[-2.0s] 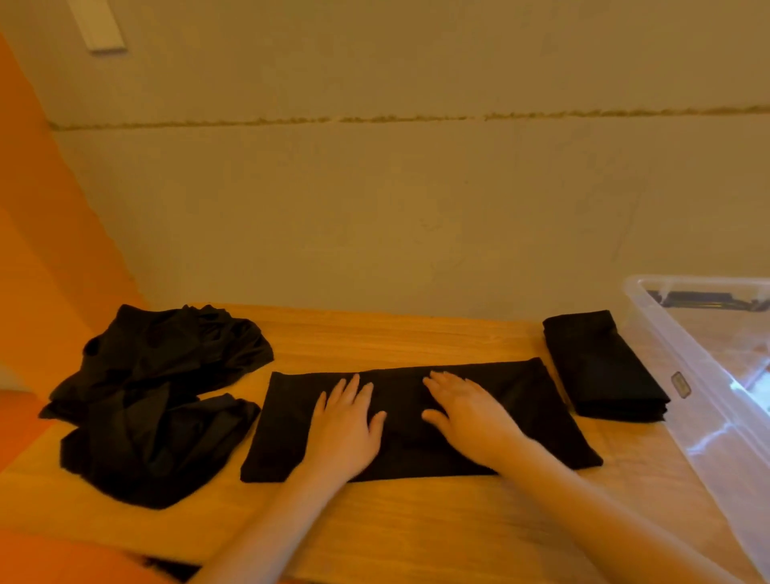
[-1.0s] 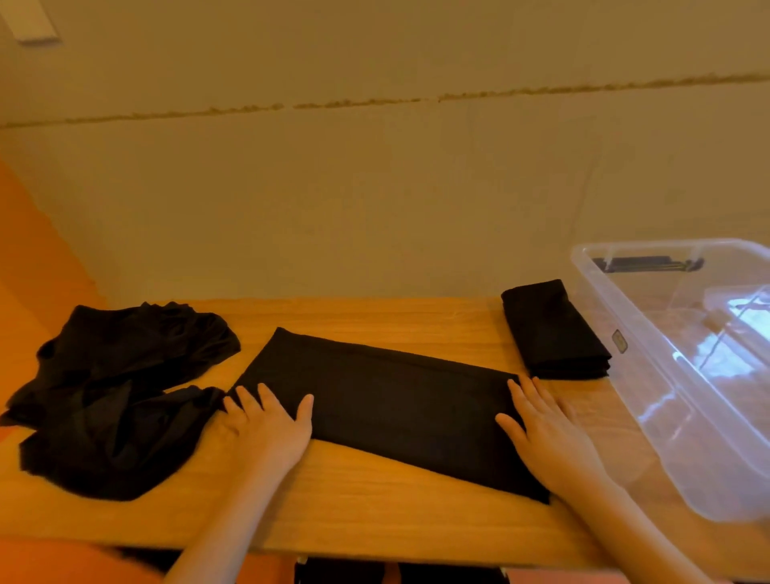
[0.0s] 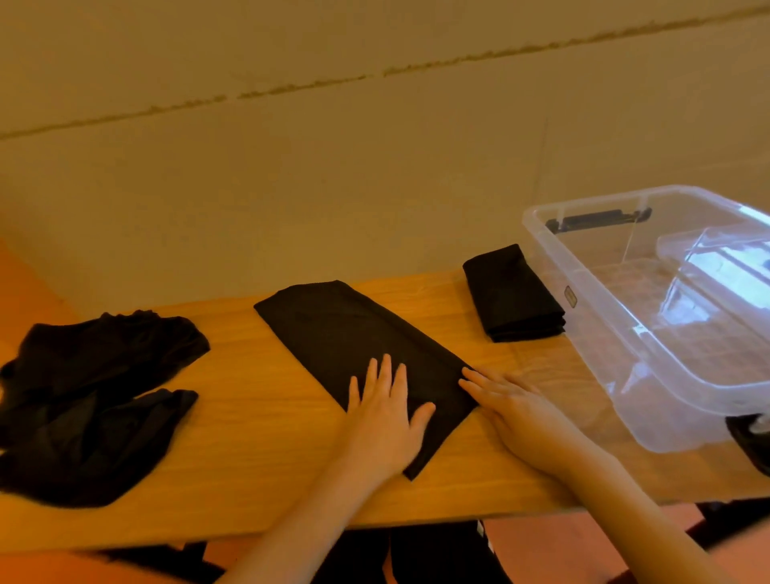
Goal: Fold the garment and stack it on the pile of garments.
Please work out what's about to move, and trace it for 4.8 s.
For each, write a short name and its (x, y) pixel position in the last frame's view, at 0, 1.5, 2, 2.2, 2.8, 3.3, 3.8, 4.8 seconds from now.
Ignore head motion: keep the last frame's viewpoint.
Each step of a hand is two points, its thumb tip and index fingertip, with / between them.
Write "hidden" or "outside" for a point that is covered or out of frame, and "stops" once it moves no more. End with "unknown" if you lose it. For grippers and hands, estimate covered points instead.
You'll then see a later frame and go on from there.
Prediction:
folded black garment: (365, 356) (363, 424) (365, 422) (366, 425) (365, 440) (367, 453) (366, 389) (371, 390)
left hand: (428, 395)/(400, 353) outside/(403, 521) (350, 555)/(385, 523) (355, 548)/(370, 523) (299, 420)/(308, 413) (284, 403)/(297, 401) (303, 325)/(307, 324) (327, 326)/(330, 310)
right hand: (468, 404)/(451, 368) (452, 487)/(434, 500) (467, 489)/(449, 493) (474, 487)/(454, 490) (453, 426)/(440, 405) (442, 379)/(423, 373) (382, 306)/(377, 301) (375, 310)/(368, 302)

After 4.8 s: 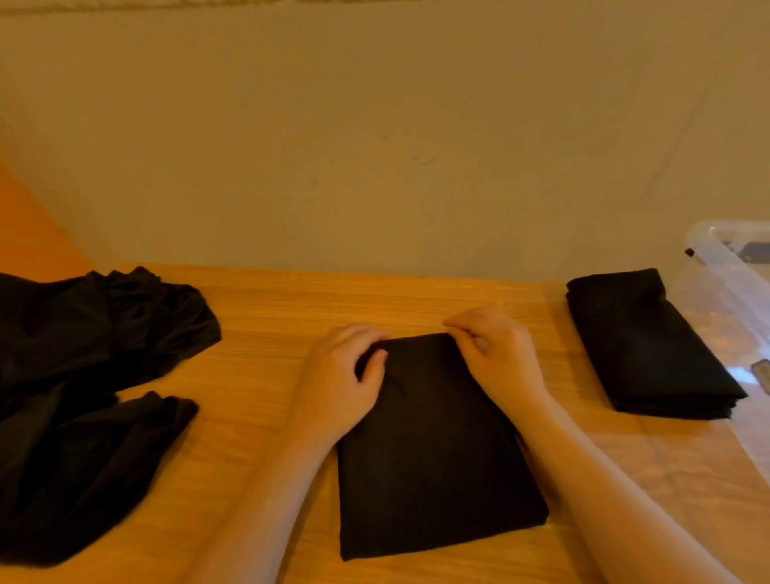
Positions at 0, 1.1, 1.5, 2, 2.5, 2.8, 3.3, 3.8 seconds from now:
folded black garment: (433, 446) (452, 551) outside outside (459, 503) (467, 531) (454, 517) (476, 551)
left hand: (384, 344)/(388, 320) outside/(427, 492) outside (387, 471)/(393, 465) (367, 427)/(353, 397) (458, 443)/(456, 385) (413, 450)/(374, 391) (395, 443)/(357, 433)
right hand: (449, 330)/(441, 317) outside/(476, 486) outside (542, 482)/(534, 464) (525, 444)/(538, 402) (450, 440)/(442, 392) (469, 484)/(487, 403) (510, 465)/(488, 430)

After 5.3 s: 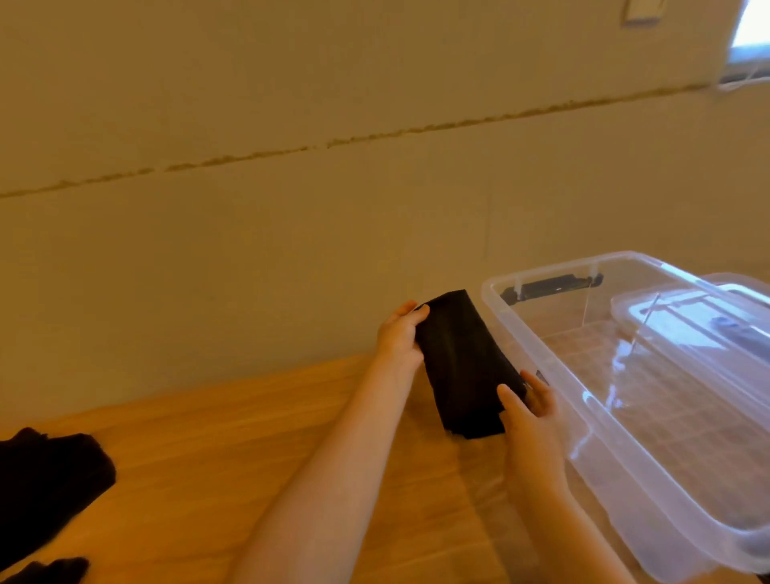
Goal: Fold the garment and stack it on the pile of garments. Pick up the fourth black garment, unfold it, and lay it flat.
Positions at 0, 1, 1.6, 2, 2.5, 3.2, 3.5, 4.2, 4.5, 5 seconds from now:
black sleeveless top: outside outside outside outside outside outside outside (188, 466) (264, 396) (268, 362)
left hand: (434, 313)/(426, 303) (473, 357)/(465, 328) (494, 360)/(494, 333) (462, 353)/(463, 326) outside/(14, 575) outside outside outside (167, 123)/(143, 125) (222, 132)/(236, 158)
right hand: (501, 385)/(521, 364) (466, 390)/(472, 371) (474, 398)/(491, 368) (478, 396)/(488, 368) outside/(168, 505) (36, 577)/(30, 583) (90, 464)/(70, 490) (109, 145)/(133, 191) (101, 52)/(155, 103) (231, 30)/(224, 27)

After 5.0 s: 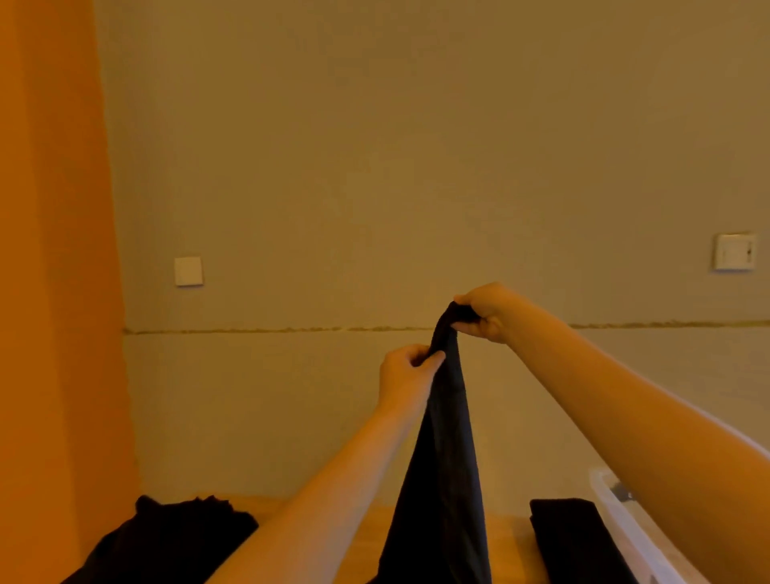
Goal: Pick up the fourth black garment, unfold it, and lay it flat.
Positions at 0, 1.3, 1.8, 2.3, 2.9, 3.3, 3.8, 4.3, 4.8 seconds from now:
black sleeveless top: (439, 482) (399, 388) (419, 363) (352, 400) (357, 425) (357, 421) (378, 425) (374, 434) (355, 424)
left hand: (440, 349)/(445, 362) (356, 289)/(346, 302) (304, 217)/(315, 234) (396, 272)/(381, 283) (376, 281)/(379, 292) (372, 289)/(375, 294) (390, 319)/(376, 332) (300, 264)/(312, 282) (264, 266)/(272, 281)
right hand: (450, 304)/(452, 308) (515, 255)/(511, 267) (532, 222)/(527, 232) (395, 274)/(396, 278) (384, 283)/(381, 288) (368, 304)/(374, 302) (391, 294)/(396, 294) (452, 351)/(438, 360) (507, 360)/(509, 362)

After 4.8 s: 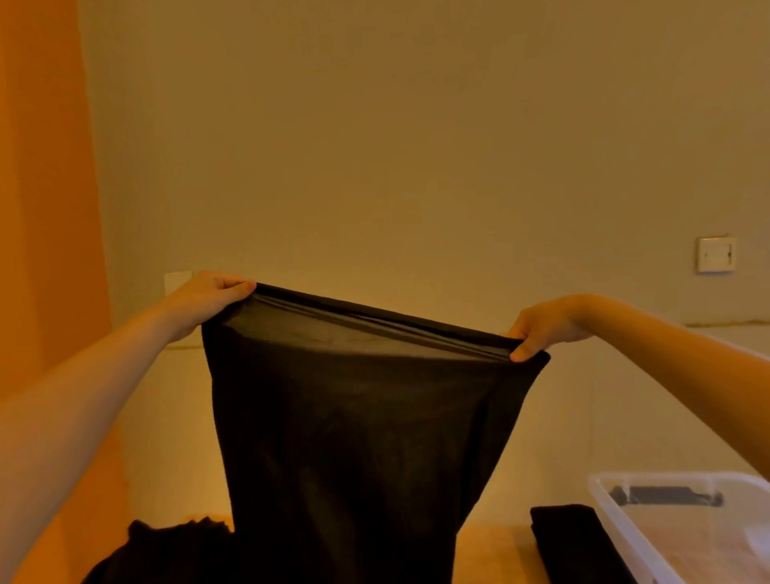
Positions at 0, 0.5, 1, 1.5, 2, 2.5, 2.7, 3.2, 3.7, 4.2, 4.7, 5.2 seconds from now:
black sleeveless top: (355, 440) (406, 415) (385, 390) (397, 413) (408, 399) (420, 396) (423, 385) (430, 395) (413, 397) (384, 396) (392, 402) (383, 406)
left hand: (258, 282)/(267, 297) (264, 299)/(250, 309) (253, 211)/(262, 223) (249, 289)/(242, 300) (264, 246)/(274, 258) (278, 277)/(258, 291) (277, 212)/(285, 227) (304, 260)/(291, 271) (272, 273)/(275, 269) (236, 257)/(202, 266) (239, 260)/(240, 268) (240, 259)/(246, 274)
right hand: (504, 369)/(505, 370) (549, 258)/(558, 264) (548, 237)/(539, 241) (544, 280)/(552, 291) (551, 251)/(553, 254) (563, 248)/(569, 254) (563, 249)/(570, 260) (575, 259)/(580, 267) (558, 247)/(561, 258) (538, 235)/(534, 247) (523, 254)/(519, 258) (539, 275)/(535, 281)

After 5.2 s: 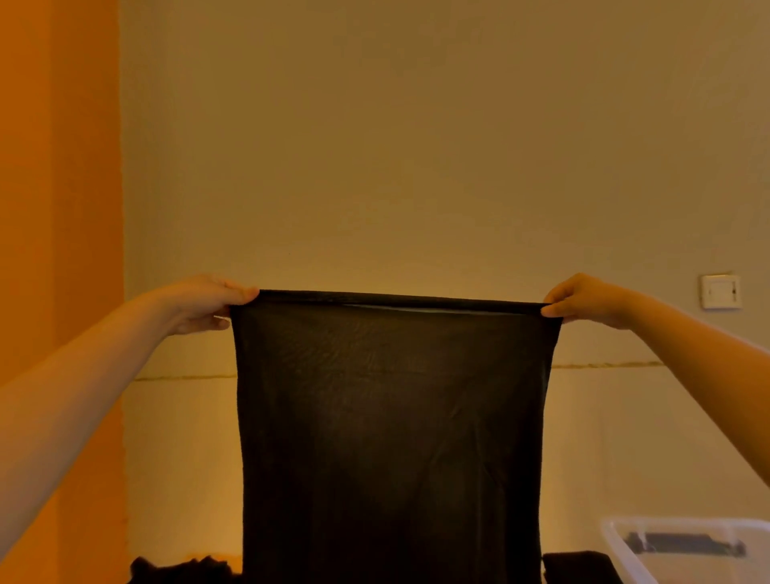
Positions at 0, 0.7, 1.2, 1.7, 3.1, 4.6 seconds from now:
black sleeveless top: (392, 443) (410, 397) (424, 383) (411, 395) (418, 344) outside
left hand: (259, 297)/(264, 312) (254, 243)/(261, 243) (271, 216)/(285, 237) (253, 236)/(256, 243) (298, 248)/(299, 252) outside
right hand: (543, 314)/(539, 320) (557, 230)/(561, 235) (579, 194)/(585, 213) (582, 238)/(567, 243) (533, 236)/(535, 236) outside

